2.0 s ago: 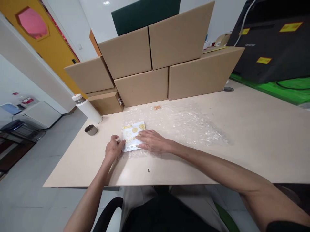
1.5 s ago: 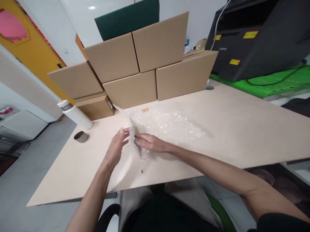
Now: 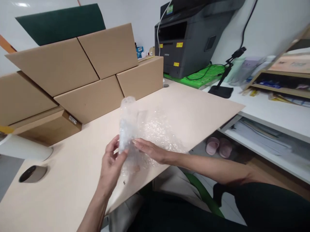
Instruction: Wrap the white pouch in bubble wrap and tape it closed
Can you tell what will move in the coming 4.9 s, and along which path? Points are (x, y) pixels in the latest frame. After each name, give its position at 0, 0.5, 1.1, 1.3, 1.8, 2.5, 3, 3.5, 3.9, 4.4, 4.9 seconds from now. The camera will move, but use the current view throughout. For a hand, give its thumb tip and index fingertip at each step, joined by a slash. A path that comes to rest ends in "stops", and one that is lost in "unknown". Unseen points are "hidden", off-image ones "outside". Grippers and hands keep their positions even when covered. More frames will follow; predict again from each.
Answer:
white pouch with yellow print: (125, 137) (151, 137) (153, 136) (155, 150) (136, 145) (129, 140) (129, 141) (128, 141) (127, 140) (128, 139) (116, 139)
clear bubble wrap sheet: (144, 139) (158, 135) (155, 133) (154, 150) (140, 149) (133, 144) (132, 145) (130, 144) (130, 143) (132, 141) (126, 135)
left hand: (128, 148)/(121, 136) (171, 148)/(166, 139) (165, 150)/(159, 135) (150, 150)/(140, 127) (126, 144)/(124, 132) (123, 140)/(120, 133) (133, 150)/(122, 133) (133, 150)/(122, 130) (136, 154)/(124, 133) (140, 154)/(129, 135) (104, 139)/(108, 133)
right hand: (134, 142)/(129, 144) (171, 132)/(168, 128) (155, 133)/(157, 129) (157, 142)/(152, 136) (134, 131)/(135, 118) (127, 140)/(123, 128) (129, 144)/(126, 128) (124, 138)/(121, 128) (124, 138)/(123, 127) (127, 127)/(124, 121) (132, 122)/(132, 117)

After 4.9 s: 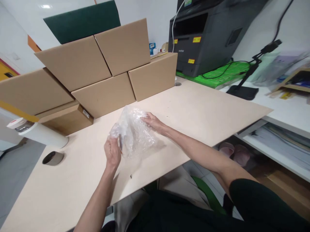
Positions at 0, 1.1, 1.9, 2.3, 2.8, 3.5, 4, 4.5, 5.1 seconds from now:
white pouch with yellow print: (125, 134) (133, 135) (131, 138) (131, 138) (127, 140) (101, 156) (101, 156) (99, 156) (120, 132)
clear bubble wrap sheet: (134, 131) (136, 126) (144, 127) (138, 133) (139, 132) (140, 133) (140, 133) (134, 136) (138, 126)
left hand: (114, 133)/(118, 128) (126, 151)/(122, 144) (119, 154)/(119, 152) (98, 173)/(81, 170) (118, 150)/(116, 158) (89, 170)/(90, 179) (89, 172)/(88, 175) (89, 172)/(87, 177) (129, 139)/(126, 141)
right hand: (141, 119)/(141, 114) (142, 115)/(154, 100) (161, 103)/(161, 100) (162, 105)/(162, 102) (164, 109)/(163, 105) (164, 113)/(163, 109) (164, 112)/(164, 110) (105, 164)/(107, 159) (127, 152)/(123, 147)

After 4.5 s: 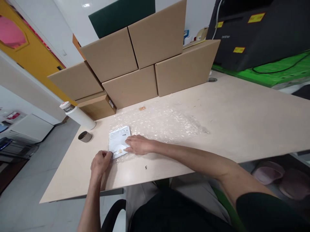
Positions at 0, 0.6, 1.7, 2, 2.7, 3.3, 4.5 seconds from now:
white pouch with yellow print: (120, 141) (141, 122) (143, 132) (141, 132) (144, 137) (141, 134) (158, 122)
clear bubble wrap sheet: (153, 129) (159, 120) (150, 123) (148, 122) (156, 127) (154, 129) (163, 120)
left hand: (110, 153)/(108, 156) (148, 131)/(145, 132) (144, 138)/(126, 128) (138, 133)/(121, 130) (137, 140)/(128, 131) (138, 147)/(139, 137) (159, 129)/(156, 119)
right hand: (124, 149)/(126, 145) (145, 143)/(141, 137) (152, 129)/(150, 125) (149, 132)/(144, 132) (175, 124)/(170, 116) (147, 131)/(150, 131) (158, 119)/(153, 125)

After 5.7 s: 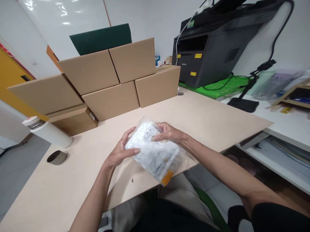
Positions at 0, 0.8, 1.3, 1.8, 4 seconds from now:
white pouch with yellow print: (152, 149) (138, 138) stops
clear bubble wrap sheet: (154, 151) (142, 141) (143, 142) (142, 140) (143, 130)
left hand: (138, 148)/(136, 128) (145, 146)/(135, 132) (144, 148)/(136, 130) (140, 157)/(131, 130) (135, 160)/(145, 150)
right hand: (154, 140)/(149, 134) (141, 129)/(140, 122) (138, 138)/(138, 126) (147, 152)/(139, 130) (145, 123)/(141, 124)

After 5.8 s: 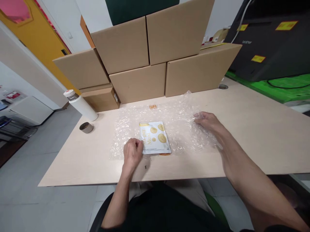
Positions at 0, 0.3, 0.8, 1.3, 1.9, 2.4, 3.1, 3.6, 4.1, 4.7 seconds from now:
white pouch with yellow print: (155, 137) (130, 136) (126, 137) (125, 138) (147, 127) (146, 133) (177, 117) (174, 118) (177, 121) (170, 133)
clear bubble wrap sheet: (162, 128) (165, 128) (163, 128) (160, 130) (160, 121) (161, 125) (174, 113) (174, 114) (176, 116) (173, 138)
left hand: (140, 140)/(140, 146) (117, 140)/(117, 145) (113, 141)/(112, 142) (112, 142)/(111, 145) (153, 133)/(152, 134) (145, 137)/(137, 129) (188, 129)/(184, 120) (191, 136)/(188, 124) (189, 136)/(182, 119) (140, 117)/(160, 120)
right hand: (194, 121)/(193, 117) (194, 122)/(193, 118) (194, 121)/(193, 118) (143, 132)/(140, 125) (150, 129)/(150, 133) (150, 131)/(151, 136) (185, 119)/(183, 118) (191, 111)/(192, 110) (176, 117)/(179, 116) (179, 123)/(175, 120)

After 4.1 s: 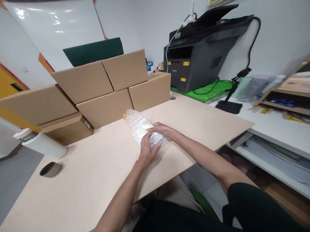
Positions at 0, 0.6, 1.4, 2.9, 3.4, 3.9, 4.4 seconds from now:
white pouch with yellow print: (147, 134) (142, 147) (139, 140) (138, 139) (139, 139) (140, 138) (114, 146)
clear bubble wrap sheet: (145, 130) (146, 150) (142, 143) (140, 142) (141, 142) (142, 139) (131, 142)
left hand: (159, 145)/(151, 131) (113, 140)/(133, 137) (134, 143)/(132, 134) (135, 157)/(130, 133) (135, 155)/(127, 132) (144, 153)/(140, 137) (103, 151)/(107, 147)
right hand: (145, 131)/(148, 129) (145, 136)/(144, 134) (139, 137)/(135, 130) (150, 149)/(137, 130) (147, 149)/(138, 130) (148, 131)/(146, 127) (151, 122)/(149, 119)

